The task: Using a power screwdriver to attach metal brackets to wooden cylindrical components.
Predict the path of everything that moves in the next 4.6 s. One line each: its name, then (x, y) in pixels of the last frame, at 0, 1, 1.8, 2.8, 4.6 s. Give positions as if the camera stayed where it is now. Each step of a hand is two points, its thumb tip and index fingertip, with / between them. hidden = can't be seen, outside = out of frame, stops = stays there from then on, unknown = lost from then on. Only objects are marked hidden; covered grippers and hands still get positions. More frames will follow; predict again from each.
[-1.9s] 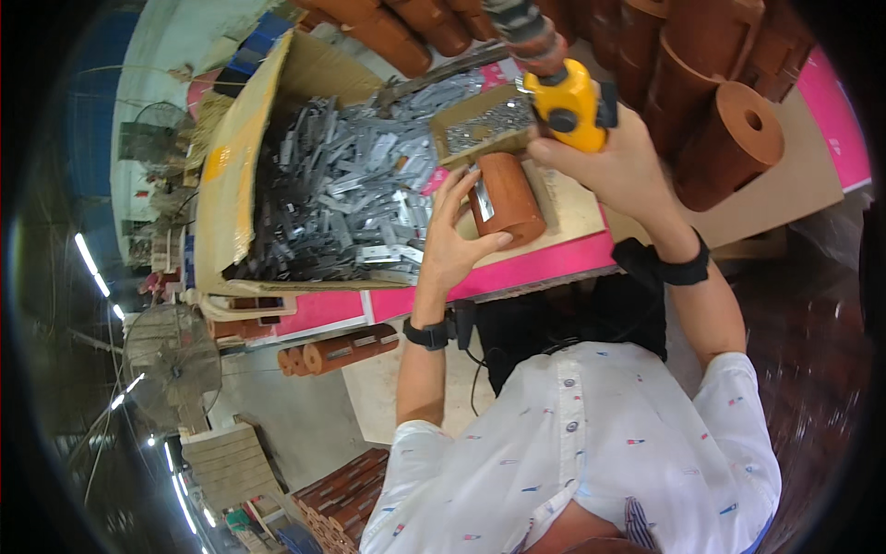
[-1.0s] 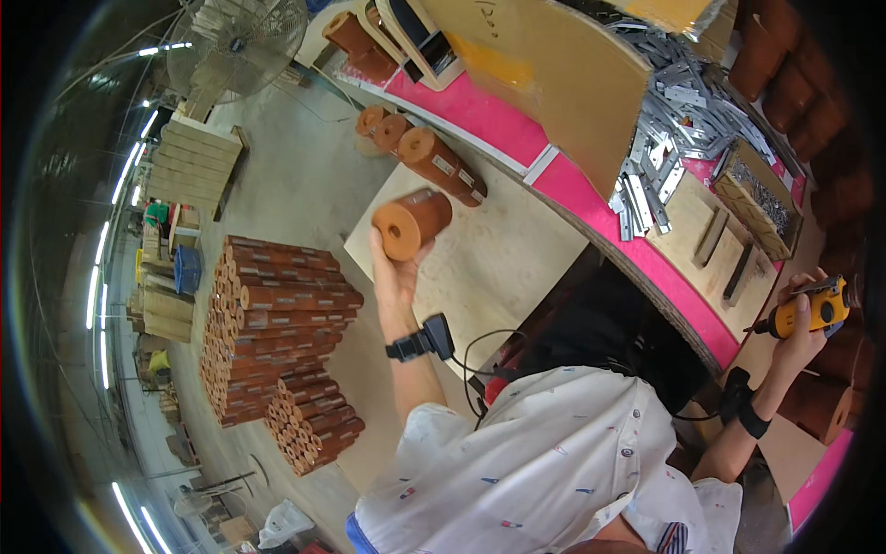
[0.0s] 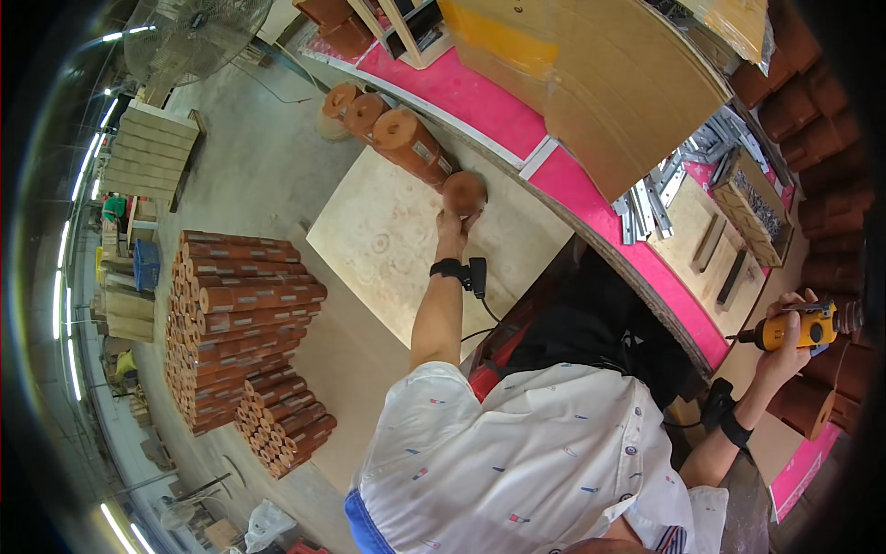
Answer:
yellow power screwdriver: (799, 328) (795, 340) (798, 400) (821, 305) (818, 307)
brown wooden cylinder: (465, 194) (495, 199) stops
brown wooden cylinder: (807, 406) (807, 406) (802, 399) (727, 258) (768, 282)
left hand: (444, 189)/(461, 194) (631, 278)/(633, 265) (774, 404)/(818, 364) (726, 251)/(705, 202) (713, 289)/(730, 276)
right hand: (790, 313)/(805, 291) (771, 343)/(786, 326) (775, 412)/(803, 381) (803, 294)/(817, 267) (800, 296)/(812, 273)

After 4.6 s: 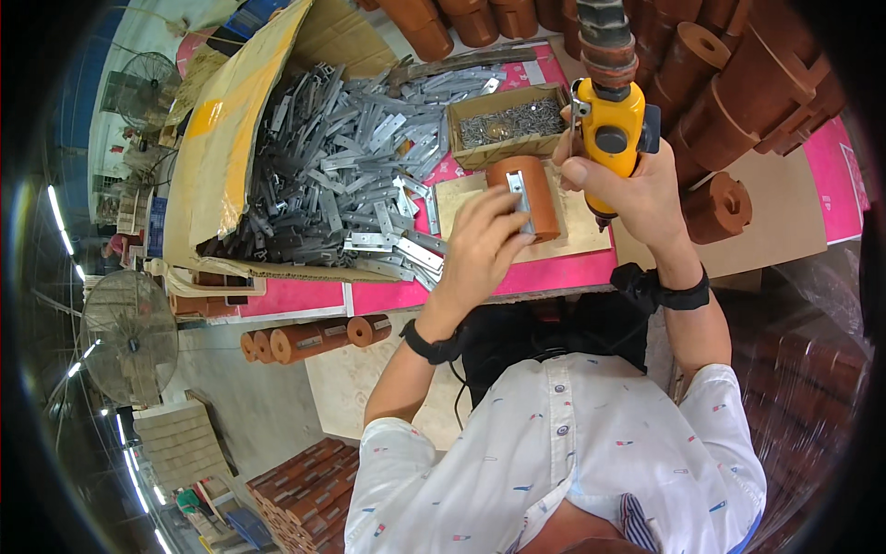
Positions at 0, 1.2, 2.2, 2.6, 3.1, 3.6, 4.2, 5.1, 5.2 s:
yellow power screwdriver: (611, 134) (608, 119) (547, 66) (531, 59) (516, 66) (495, 71) (500, 67) (497, 74) (498, 75)
left hand: (527, 242)/(526, 218) (502, 117)/(503, 107) (496, 210)/(499, 195) (519, 202)/(511, 172) (522, 207)/(512, 179) (513, 206)/(501, 174) (513, 195)/(501, 167) stops
right hand: (564, 169)/(568, 121) (564, 147)/(566, 100) (485, 108)/(500, 94) (477, 88)/(477, 78) (459, 96)/(469, 80) (444, 105)/(461, 82) (450, 100)/(465, 83) (452, 106)/(466, 86) (449, 109)/(466, 84)

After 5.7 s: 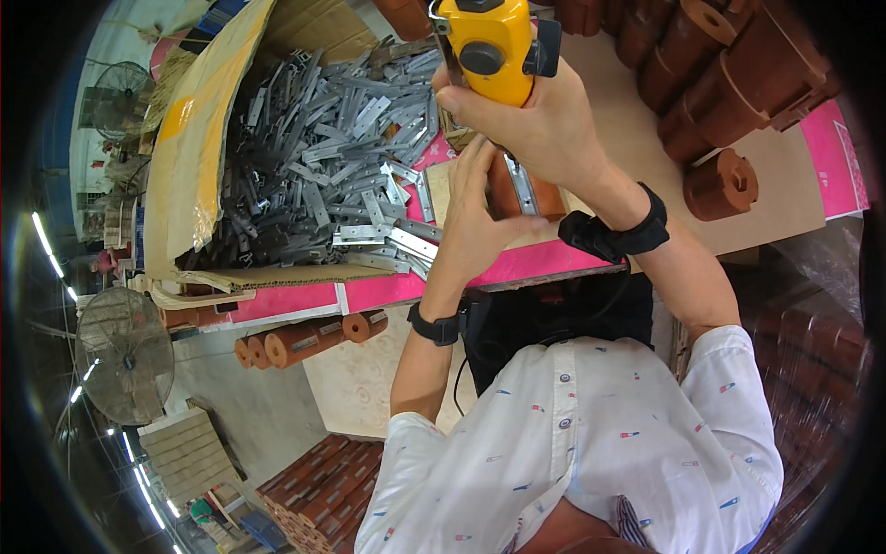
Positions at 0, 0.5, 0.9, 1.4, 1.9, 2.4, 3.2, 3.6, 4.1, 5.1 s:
yellow power screwdriver: (489, 53) (495, 57) (511, 62) (507, 53) (607, 45) (612, 48) (607, 56) (605, 48) (599, 46) (536, 67)
left hand: (530, 206)/(498, 145) (544, 225)/(491, 137) (544, 226)/(490, 139) (539, 223)/(496, 136) (496, 111)/(495, 101) (499, 107)/(497, 102) (492, 89)/(481, 88) (491, 91)/(490, 84) (477, 90)/(479, 79) (523, 210)/(511, 175)
right hand: (438, 106)/(456, 57) (445, 108)/(464, 61) (454, 111)/(472, 73) (449, 106)/(463, 68) (543, 62)/(555, 46) (555, 67)/(560, 52) (547, 76)/(556, 60) (543, 69)/(552, 60) (540, 64)/(541, 55) (460, 114)/(465, 81)

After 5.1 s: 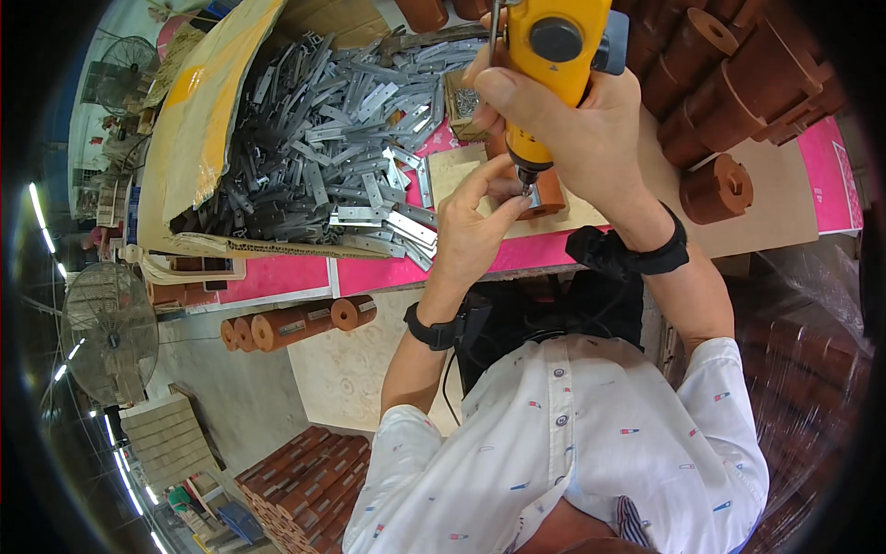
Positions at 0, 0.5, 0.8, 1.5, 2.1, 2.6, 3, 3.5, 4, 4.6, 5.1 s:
yellow power screwdriver: (551, 53) (545, 61) (532, 62) (518, 60) (509, 73) (514, 82) (524, 91) (519, 103) (608, 85) (631, 105) (611, 103)
brown wooden cylinder: (532, 180) (532, 180) (532, 180) (532, 180) (532, 180) (521, 194) (521, 193) (523, 194) (541, 173) (548, 172) (532, 174)
flat metal bracket: (533, 194) (533, 194) (533, 194) (533, 194) (533, 194) (533, 194) (533, 194) (533, 194) (549, 177) hidden hidden
left hand: (522, 200)/(513, 165) (522, 198)/(517, 170) (521, 197)/(516, 168) (517, 193)/(514, 169) (517, 196)/(511, 173) (550, 211)/(522, 148) (551, 207)/(525, 140) (549, 205)/(521, 136) (536, 226)/(521, 131) (542, 216)/(542, 149) (518, 222)/(499, 141)
right hand: (477, 88)/(483, 61) (470, 98)/(485, 69) (466, 100)/(481, 62) (461, 112)/(480, 63) (460, 127)/(483, 76) (455, 140)/(479, 83) (462, 147)/(490, 87) (467, 152)/(485, 97) (552, 116)/(566, 80) (590, 130)/(600, 99) (566, 132)/(575, 100)

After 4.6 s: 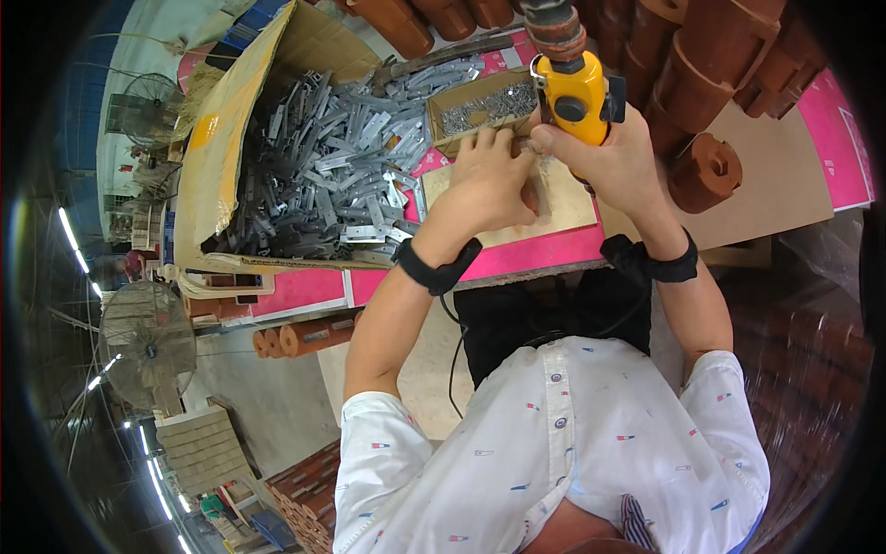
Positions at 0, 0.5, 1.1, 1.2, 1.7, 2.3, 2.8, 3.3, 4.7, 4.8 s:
yellow power screwdriver: (574, 102) (554, 105) (554, 108) (553, 111) (548, 111) (552, 108) (544, 108) (542, 107) (555, 86) (552, 87)
brown wooden cylinder: (518, 180) (501, 184) (496, 184) (496, 184) (496, 184) (496, 184) (500, 182) (501, 180) (487, 188) (487, 188)
flat metal bracket: hidden hidden hidden hidden (418, 199) (503, 191) stops
left hand: (528, 222)/(524, 158) (505, 230)/(481, 156) (426, 217)/(421, 197) (431, 227)/(429, 206) (426, 205)/(421, 194) (501, 179)/(486, 162) (519, 226)/(508, 170) (517, 225)/(505, 171) (487, 102)/(485, 88) (478, 99)/(474, 84)
right hand: (534, 136)/(546, 103) (511, 142)/(522, 109) (512, 137)/(519, 111) (512, 142)/(519, 115) (508, 147)/(517, 119) (509, 141)/(519, 113) (501, 143)/(511, 116) (500, 142)/(509, 110) (511, 114)/(522, 93) (509, 116)/(520, 94)

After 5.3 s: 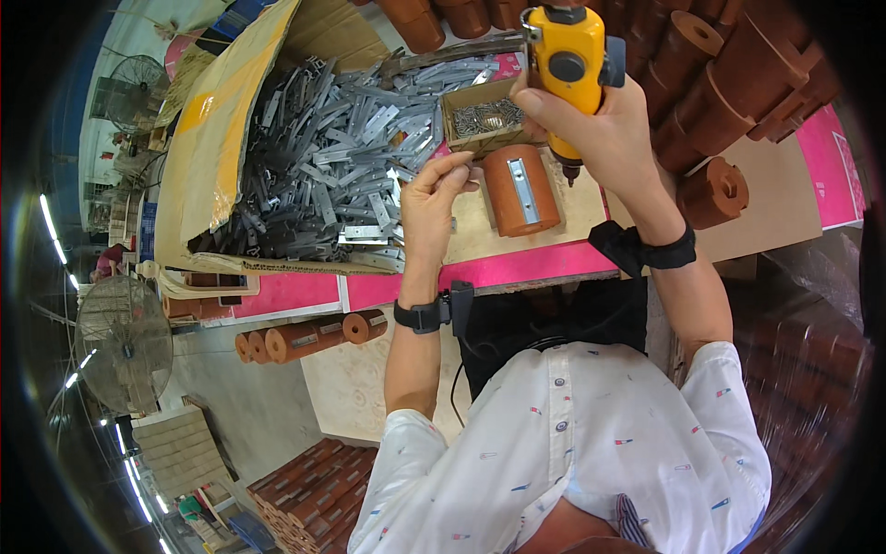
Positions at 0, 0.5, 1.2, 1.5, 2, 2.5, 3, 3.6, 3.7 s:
yellow power screwdriver: (568, 69) (535, 44) (514, 48) (499, 50) (495, 54) (487, 68) (494, 72) (512, 78) (511, 78)
small screw: (471, 163) (519, 176) (519, 171) (516, 171) (515, 172) hidden hidden hidden hidden
left hand: (465, 169)/(471, 157) (514, 188)/(507, 151) (514, 180)/(506, 150) (510, 177)/(503, 156) (509, 178)/(503, 158) (513, 187)/(502, 163) (540, 232)/(507, 157) (539, 237)/(498, 144) (538, 238)/(497, 144)
right hand: (517, 105)/(528, 79) (479, 66)/(491, 51) (457, 79)/(477, 52) (451, 87)/(473, 55) (447, 95)/(472, 59) (443, 117)/(469, 66) (447, 119)/(467, 71) (462, 119)/(477, 85) (462, 120)/(476, 85)

